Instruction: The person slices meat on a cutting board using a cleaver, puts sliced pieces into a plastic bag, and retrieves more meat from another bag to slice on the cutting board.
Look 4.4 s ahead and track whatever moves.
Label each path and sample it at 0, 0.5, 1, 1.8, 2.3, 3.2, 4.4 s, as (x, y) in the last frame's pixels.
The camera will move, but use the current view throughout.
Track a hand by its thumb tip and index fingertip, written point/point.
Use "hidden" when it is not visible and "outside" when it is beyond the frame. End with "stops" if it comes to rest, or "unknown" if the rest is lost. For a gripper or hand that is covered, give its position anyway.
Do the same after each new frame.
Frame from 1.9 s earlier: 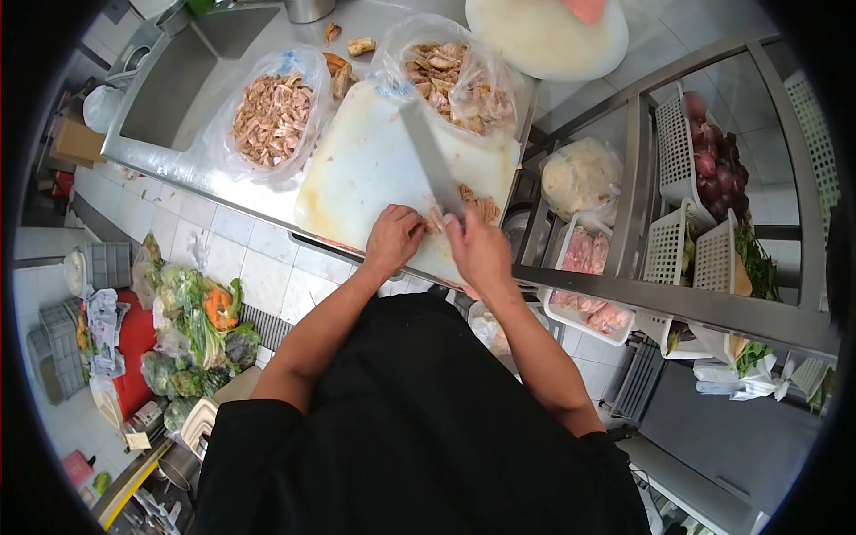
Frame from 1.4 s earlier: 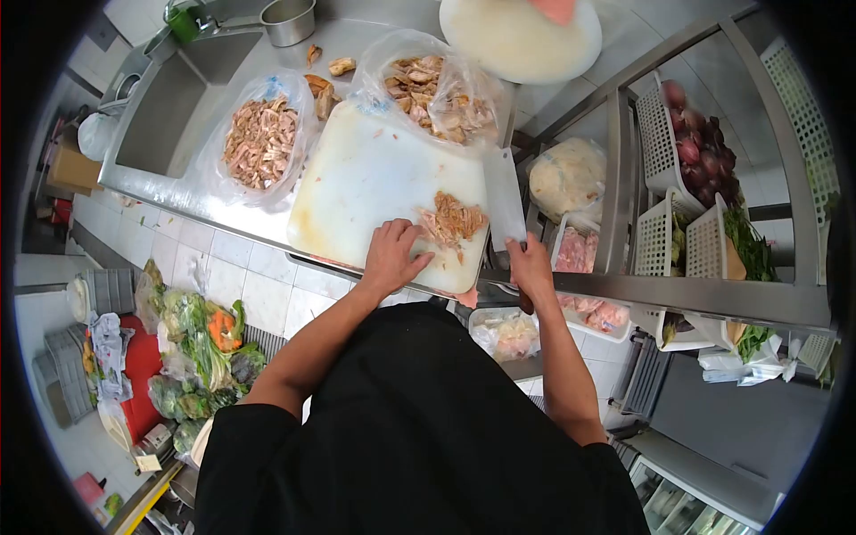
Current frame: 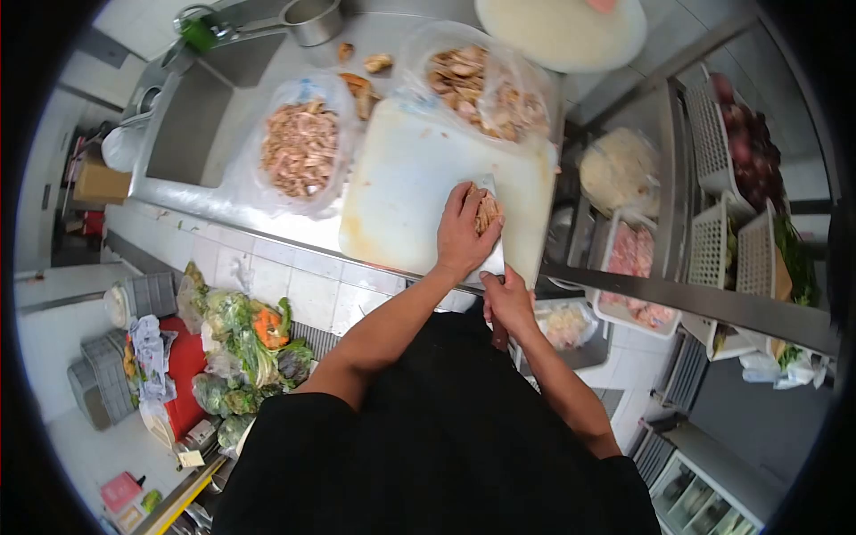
steel cleaver: (494, 251) (368, 178) (494, 217) (546, 225) (476, 201) (496, 221) (536, 179)
pile of sliced meat: (487, 213) (296, 136) hidden hidden hidden hidden hidden
left hand: (497, 216)/(482, 187) (294, 128)/(289, 124) (297, 121)/(294, 108) (318, 117)/(310, 107) (341, 102)/(334, 84) (584, 123)/(571, 96) (503, 58)/(499, 36)
right hand: (482, 269)/(482, 270) (382, 211)/(393, 215) (495, 254)/(497, 259) (538, 275)/(546, 264) (467, 249)/(466, 231) (495, 262)/(504, 241) (549, 210)/(549, 199)

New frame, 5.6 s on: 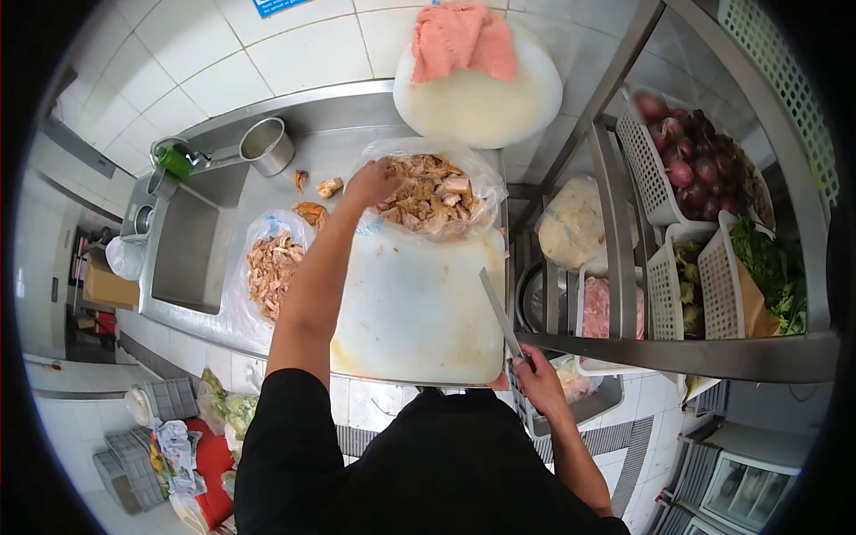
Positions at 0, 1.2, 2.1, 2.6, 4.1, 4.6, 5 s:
steel cleaver: (502, 316) (503, 311) (468, 305) (454, 285) (448, 273) (448, 261) (448, 258)
long piece of cooked meat: hidden (438, 278) (451, 334) (452, 334) (456, 325) stops
left hand: (396, 173)/(391, 168) (428, 269)/(428, 249) (438, 349)/(434, 331) (437, 350)/(435, 330) (440, 341)/(438, 328) stops
right hand: (516, 358)/(518, 343) (518, 349)/(524, 335) (496, 341)/(503, 333) (487, 330)/(494, 322) (482, 317)/(491, 309) (478, 319)/(488, 312) (479, 312)/(491, 307)

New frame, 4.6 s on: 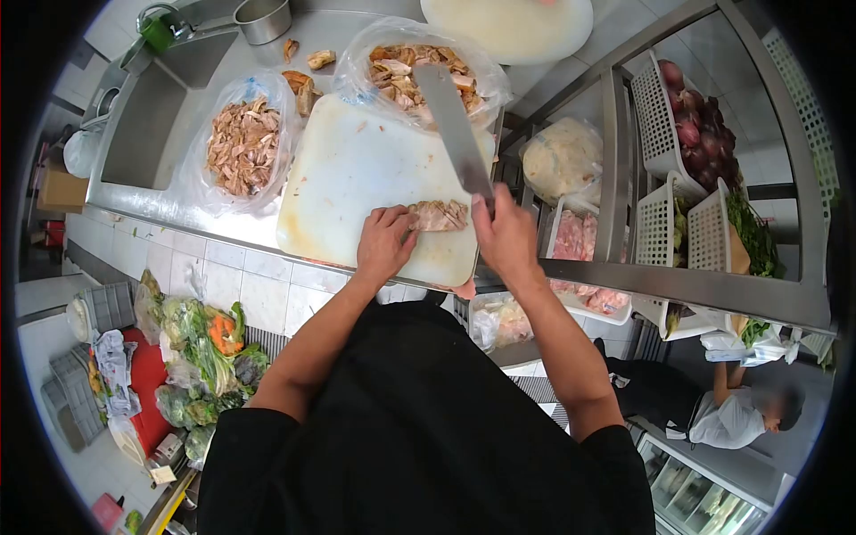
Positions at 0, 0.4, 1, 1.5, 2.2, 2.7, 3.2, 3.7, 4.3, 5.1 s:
steel cleaver: (455, 131) (454, 129) (429, 189) (436, 159) (425, 192) (427, 183) (424, 188) (419, 166) (448, 126) (442, 141)
right hand: (473, 200)/(483, 198) (474, 194)/(485, 194) (462, 219)/(470, 215) (466, 209)/(476, 206) (459, 214)/(469, 213) (460, 218)/(469, 213) (456, 220)/(464, 211) (453, 210)/(462, 207) (472, 184)/(481, 185) (468, 197)/(478, 195)

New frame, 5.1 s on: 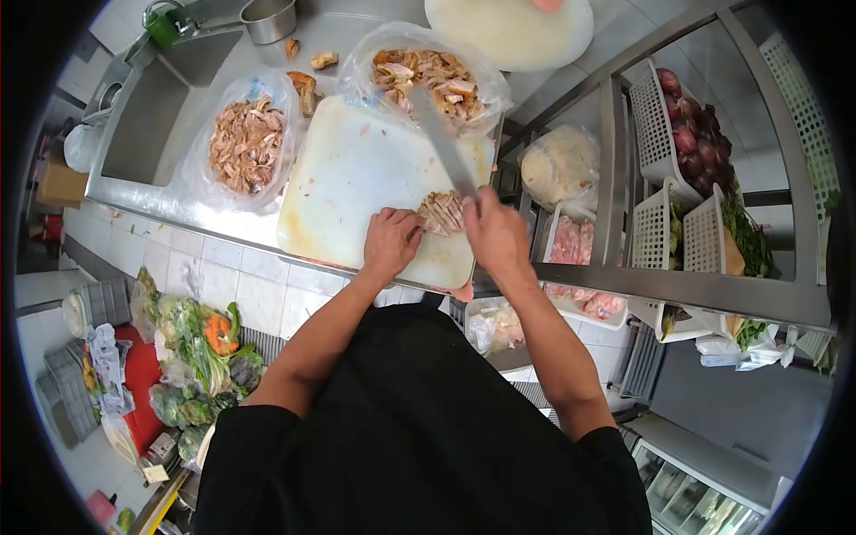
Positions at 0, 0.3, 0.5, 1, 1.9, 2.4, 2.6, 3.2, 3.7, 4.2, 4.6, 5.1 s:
steel cleaver: (444, 144) (435, 189) (458, 137) (433, 193) (427, 196) (428, 179) (440, 157) (420, 199) (420, 188) (450, 169) (497, 209) (495, 218)
long piece of cooked meat: (443, 213) (442, 213) (445, 212) (445, 211) (446, 211) (441, 212) (435, 214) (451, 208) (446, 210) (434, 216) (449, 212) (460, 207)
right hand: (468, 199)/(479, 199) (462, 223)/(470, 218) (471, 200)/(480, 195) (467, 218)/(476, 216) (457, 225)/(465, 221) (455, 221)/(467, 222) (458, 217)/(468, 214) (446, 230)/(457, 229) (446, 228)/(457, 225) (464, 216)/(473, 216) (501, 243)/(501, 245) (498, 251)/(498, 255)

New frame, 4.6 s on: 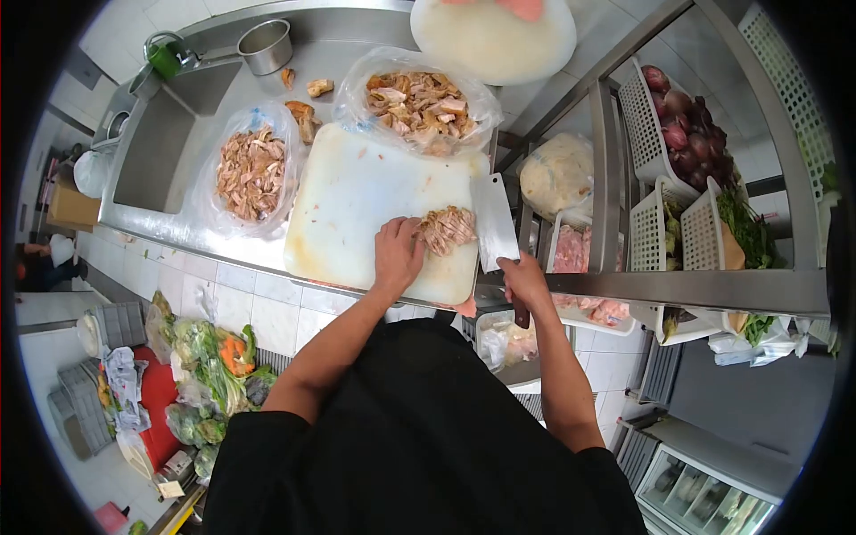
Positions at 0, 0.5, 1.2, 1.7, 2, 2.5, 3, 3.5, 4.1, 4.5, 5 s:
steel cleaver: (495, 223) (493, 232) (443, 242) (344, 184) (455, 211) (469, 241) (479, 250) (496, 251) (495, 244) (488, 240) (474, 221)
long piece of cooked meat: (447, 230) (457, 224) (433, 211) (242, 161) hidden hidden hidden hidden hidden hidden hidden
flat piece of meat with golden skin: hidden hidden hidden hidden hidden hidden hidden hidden hidden (427, 148) (430, 204)
left hand: (422, 239)/(419, 222) (456, 237)/(436, 202) (441, 208)/(428, 186) (236, 154)/(233, 147) (264, 177)/(250, 170) (427, 128)/(427, 119) (459, 112)/(465, 103) (436, 102)/(437, 100) (434, 93)/(426, 92) (409, 157)/(418, 140) (415, 221)/(425, 192)
right hand: (500, 257)/(501, 259) (498, 265)/(499, 268) (435, 268)/(438, 272) (366, 222)/(372, 224) (460, 255)/(469, 246) (483, 288)/(491, 275) (496, 305)/(500, 289) (513, 302)/(517, 289) (514, 299)/(519, 282) (503, 288)/(507, 276) (493, 264)/(498, 248)

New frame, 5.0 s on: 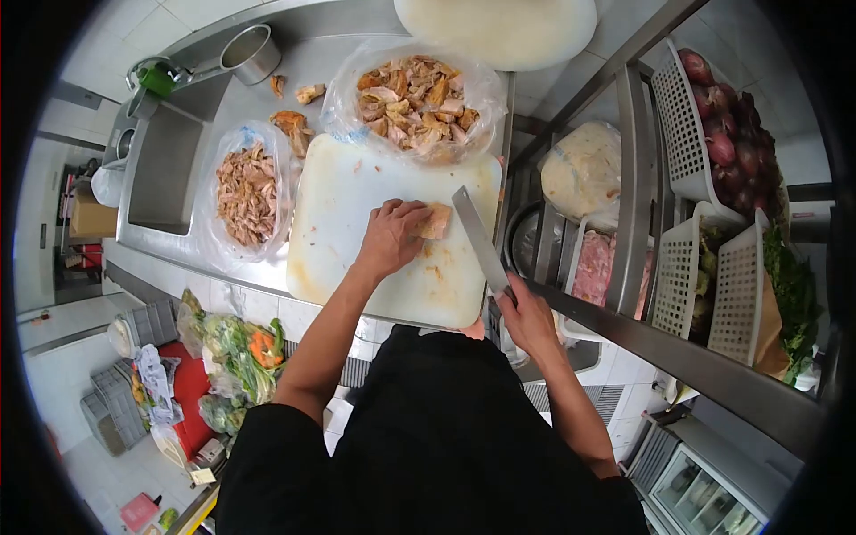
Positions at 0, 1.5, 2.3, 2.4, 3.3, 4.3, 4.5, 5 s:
steel cleaver: (480, 242) (430, 171) (427, 178) (420, 209) (424, 242) (423, 212) (419, 207) (428, 200)
flat piece of meat with golden skin: (432, 221) (439, 258) (436, 258) (438, 259) (442, 260) (442, 257) stops
left hand: (416, 240)/(426, 208) (420, 269)/(424, 256) stops
right hand: (500, 292)/(507, 271) (461, 247)/(474, 240) (458, 243)/(473, 236) (460, 259)/(475, 254) (456, 273)/(474, 265) (459, 262)/(474, 254) (458, 269)/(473, 261) (463, 263)/(481, 257)

